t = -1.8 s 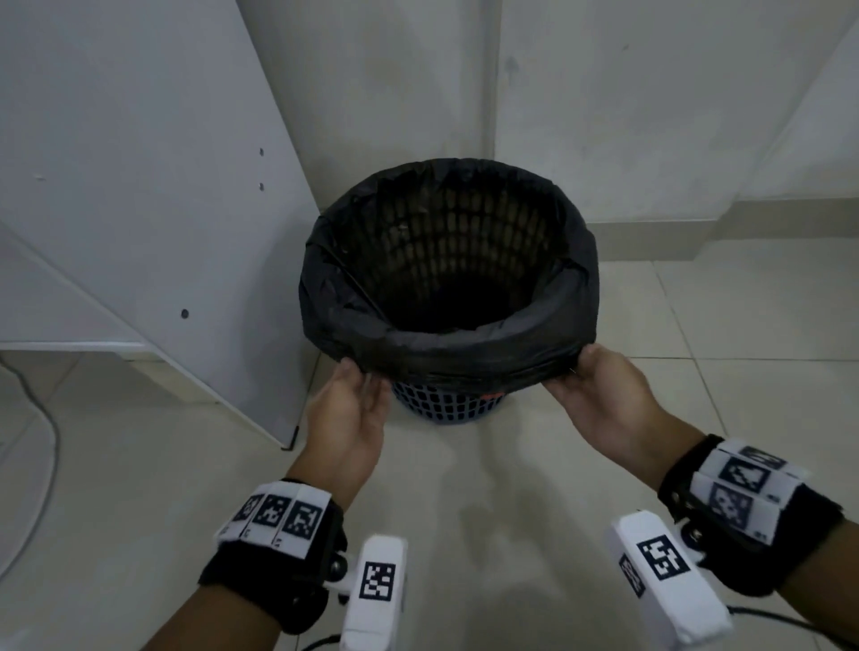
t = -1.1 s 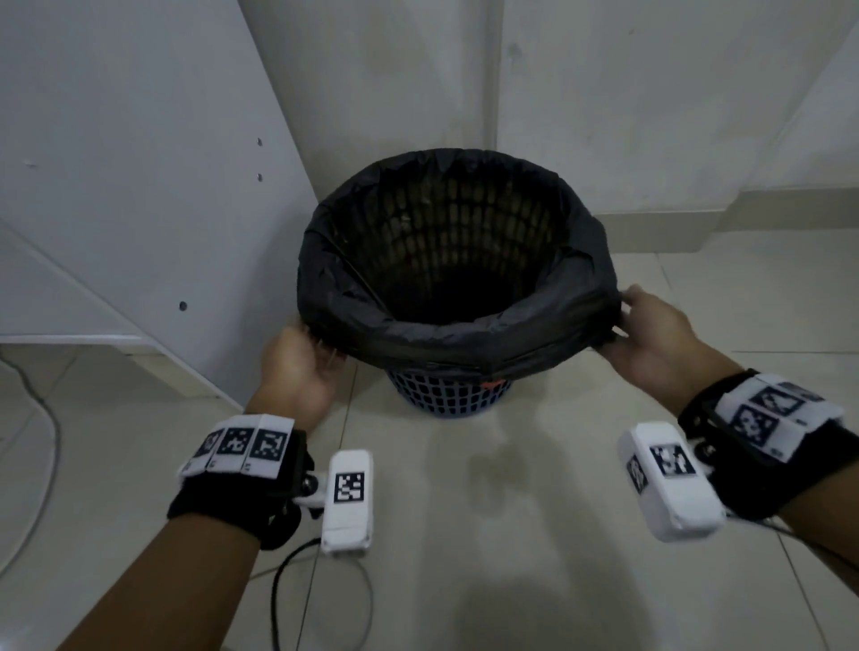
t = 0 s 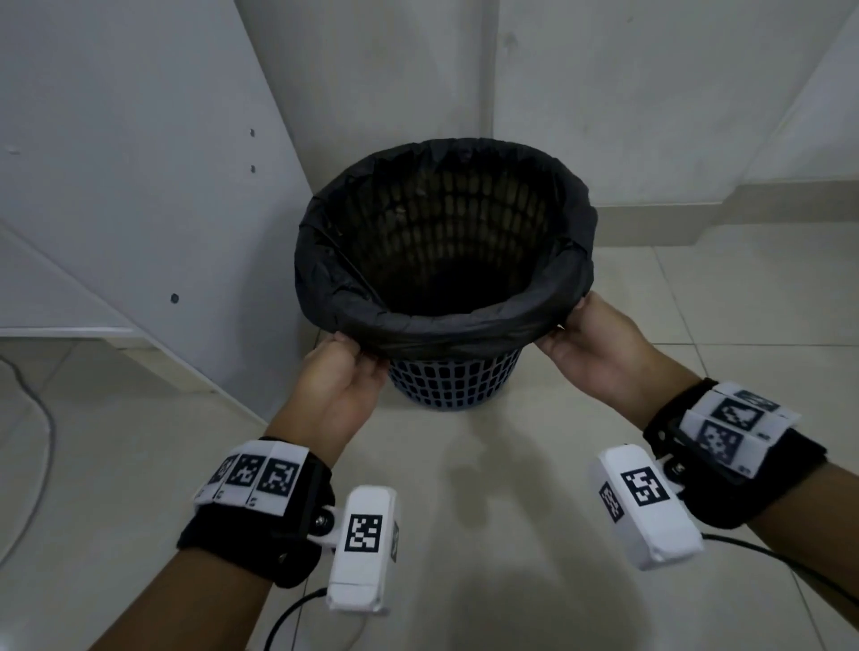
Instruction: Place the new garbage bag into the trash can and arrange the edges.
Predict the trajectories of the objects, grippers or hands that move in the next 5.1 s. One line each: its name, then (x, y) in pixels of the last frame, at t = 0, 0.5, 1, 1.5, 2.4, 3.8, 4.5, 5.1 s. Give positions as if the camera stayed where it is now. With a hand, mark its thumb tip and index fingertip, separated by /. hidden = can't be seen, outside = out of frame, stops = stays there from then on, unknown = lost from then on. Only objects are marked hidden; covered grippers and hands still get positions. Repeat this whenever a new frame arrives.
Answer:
left hand: (357, 334)/(359, 311) (353, 322)/(358, 301) (360, 326)/(360, 304) (352, 315)/(358, 294) (381, 333)/(403, 323) (382, 300)/(395, 298) (333, 289)/(347, 296) (342, 306)/(348, 291)
right hand: (550, 304)/(539, 270) (590, 299)/(558, 283) (551, 311)/(530, 288) (560, 306)/(535, 282) (547, 314)/(508, 329) (596, 267)/(571, 277) (584, 254)/(580, 266) (589, 273)/(585, 240)

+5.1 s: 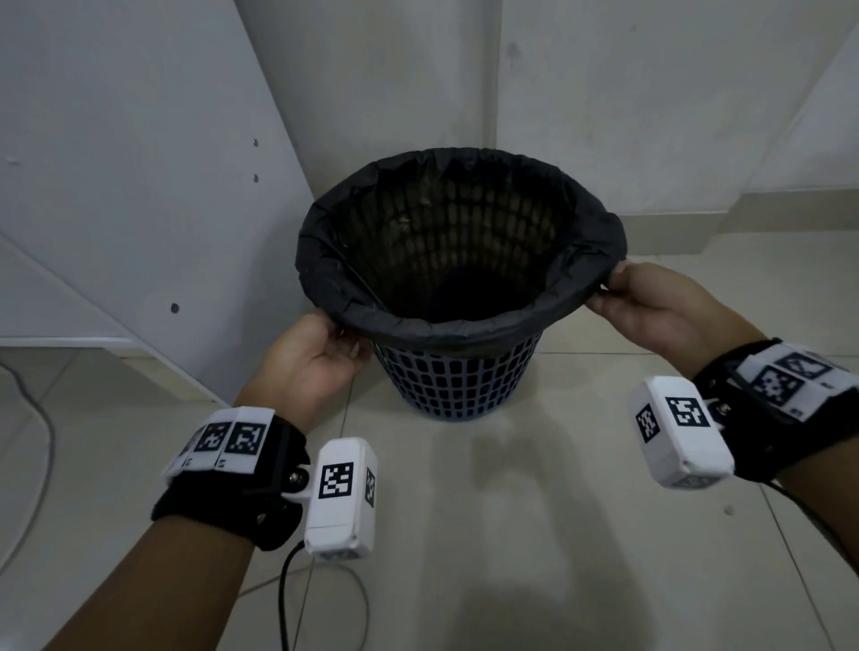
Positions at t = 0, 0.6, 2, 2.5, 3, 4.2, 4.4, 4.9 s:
black garbage bag: (456, 254) (459, 254) (449, 254) (465, 256) (469, 257) (502, 258) (502, 257) (496, 254)
blue mesh trash can: (456, 380) (456, 380) (438, 387) (430, 384) (446, 387) (485, 386) (491, 386) (490, 379)
left hand: (343, 316)/(349, 301) (322, 299)/(352, 297) (383, 317)/(373, 307) (360, 277)/(369, 277) (351, 309)/(377, 305) (373, 250)/(386, 249) (395, 268)/(403, 265) (373, 253)/(379, 257)
right hand: (594, 283)/(589, 250) (620, 277)/(593, 281) (485, 324)/(461, 328) (489, 359)/(471, 367) (515, 359)/(499, 358) (574, 350)/(553, 353) (579, 346)/(557, 351) (557, 369)/(545, 352)

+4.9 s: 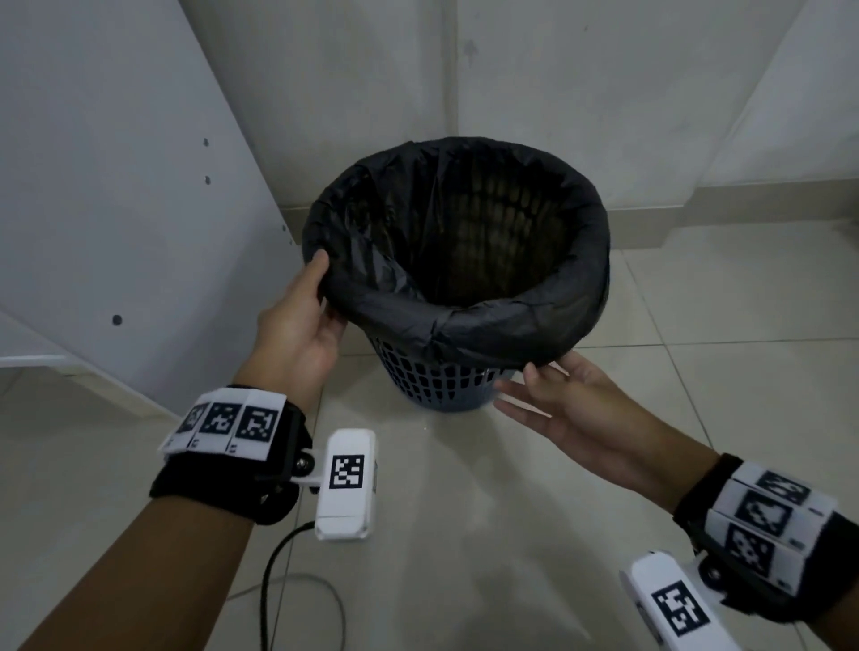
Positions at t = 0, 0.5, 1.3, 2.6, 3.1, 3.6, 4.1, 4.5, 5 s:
left hand: (331, 254)/(338, 258) (304, 265)/(320, 266) (397, 335)/(415, 333) (446, 332)/(440, 324) (436, 343)/(449, 333) (439, 339)/(448, 338) (433, 345)/(442, 330) (384, 327)/(413, 326) (438, 337)/(448, 329)
right hand: (521, 365)/(510, 349) (524, 354)/(513, 358) (519, 342)/(501, 342) (496, 341)/(483, 330) (494, 342)/(483, 314) (499, 349)/(492, 343) (497, 298)/(482, 302) (495, 298)/(490, 297) (489, 315)/(467, 343)

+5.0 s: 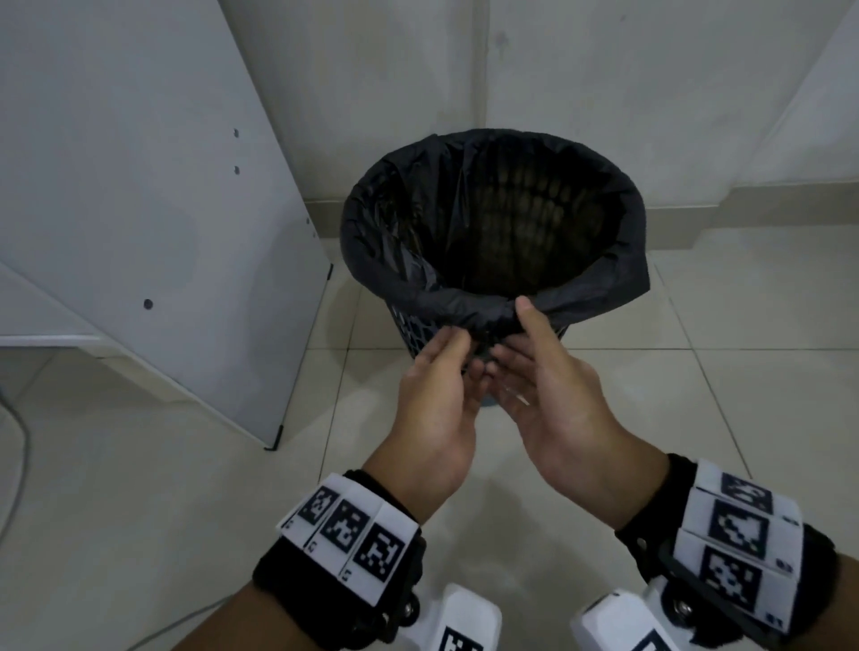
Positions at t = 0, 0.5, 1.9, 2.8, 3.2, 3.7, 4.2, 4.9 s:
black garbage bag: (493, 232) (499, 229) (486, 228) (448, 223) (505, 236) (501, 237) (505, 233) (495, 226)
blue mesh trash can: (481, 362) (488, 366) (463, 353) (439, 333) (455, 353) (473, 353) (489, 341) (487, 347)
left hand: (464, 330)/(474, 323) (449, 297)/(458, 299) (426, 283)/(413, 278) (375, 268)/(375, 258) (377, 244)/(389, 240) (450, 325)/(453, 323) (456, 323)/(481, 316) (430, 287)/(453, 292)
right hand: (519, 309)/(493, 338) (520, 301)/(507, 301) (528, 290)/(531, 291) (514, 289)/(496, 301) (512, 335)/(497, 328) (496, 340)/(485, 337) (540, 324)/(520, 322) (516, 322)/(502, 308)

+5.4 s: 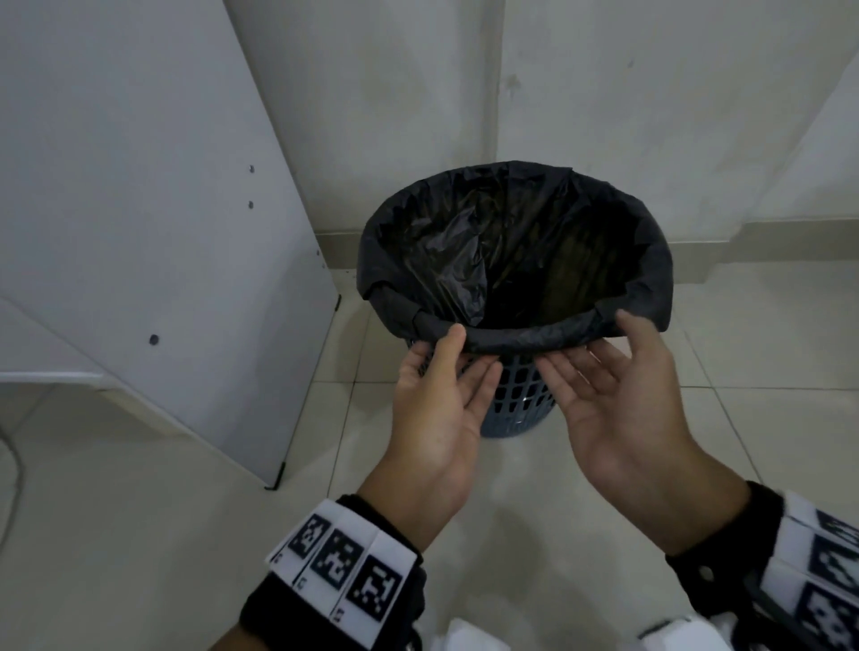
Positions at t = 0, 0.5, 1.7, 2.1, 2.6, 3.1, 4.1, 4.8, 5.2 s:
black garbage bag: (514, 260) (497, 260) (522, 280) (530, 282) (530, 281) (530, 281) (529, 278) (534, 274) (536, 274)
blue mesh trash can: (514, 391) (508, 389) (507, 419) (544, 423) stops
left hand: (457, 327)/(451, 323) (466, 328)/(447, 317) (386, 264)/(403, 267) (422, 348)/(435, 350) (456, 375)/(475, 366) (452, 370)/(462, 361) (479, 382)/(454, 373) (469, 368)/(484, 349) (476, 370)/(486, 355)
right hand: (609, 312)/(571, 315) (541, 328)/(518, 334) (640, 370)/(625, 363) (629, 370)/(614, 366) (616, 369)/(609, 358) (604, 392)/(602, 331) (599, 371)/(582, 361) (591, 396)/(591, 347) (608, 374)/(602, 338)

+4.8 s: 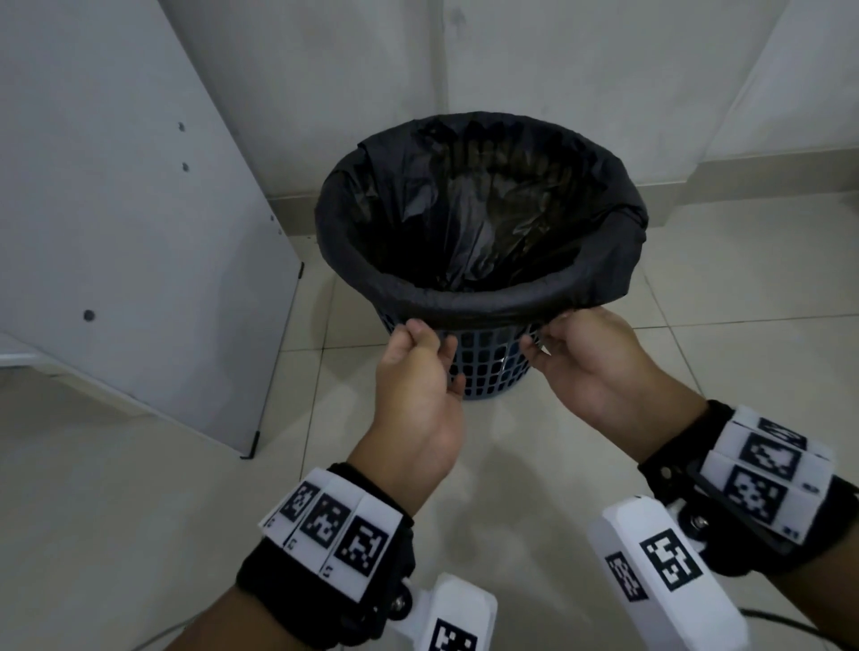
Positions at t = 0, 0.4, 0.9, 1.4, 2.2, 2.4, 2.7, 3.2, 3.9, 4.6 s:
black garbage bag: (481, 221) (482, 220) (480, 214) (482, 216) (480, 213) (478, 213) (478, 212) (477, 210) (475, 206) (452, 209)
blue mesh trash can: (483, 357) (483, 357) (483, 357) (490, 354) (480, 353) (473, 353) (467, 352) (461, 348) (474, 341) (438, 341)
left hand: (421, 320)/(436, 301) (429, 322)/(438, 307) (410, 310)/(425, 297) (428, 287)/(423, 274) (388, 271)/(404, 269) (342, 251)/(365, 248) (332, 232)/(352, 231) (331, 226)/(342, 234) (412, 311)/(423, 302) (350, 242)/(324, 234)
right hand: (542, 339)/(540, 291) (556, 316)/(548, 281) (555, 295)/(542, 292) (585, 261)/(567, 261) (588, 231)/(573, 238) (589, 229)/(574, 234) (589, 231)/(578, 235) (586, 232)/(574, 236) (577, 234)/(565, 236) (536, 269)/(508, 278)

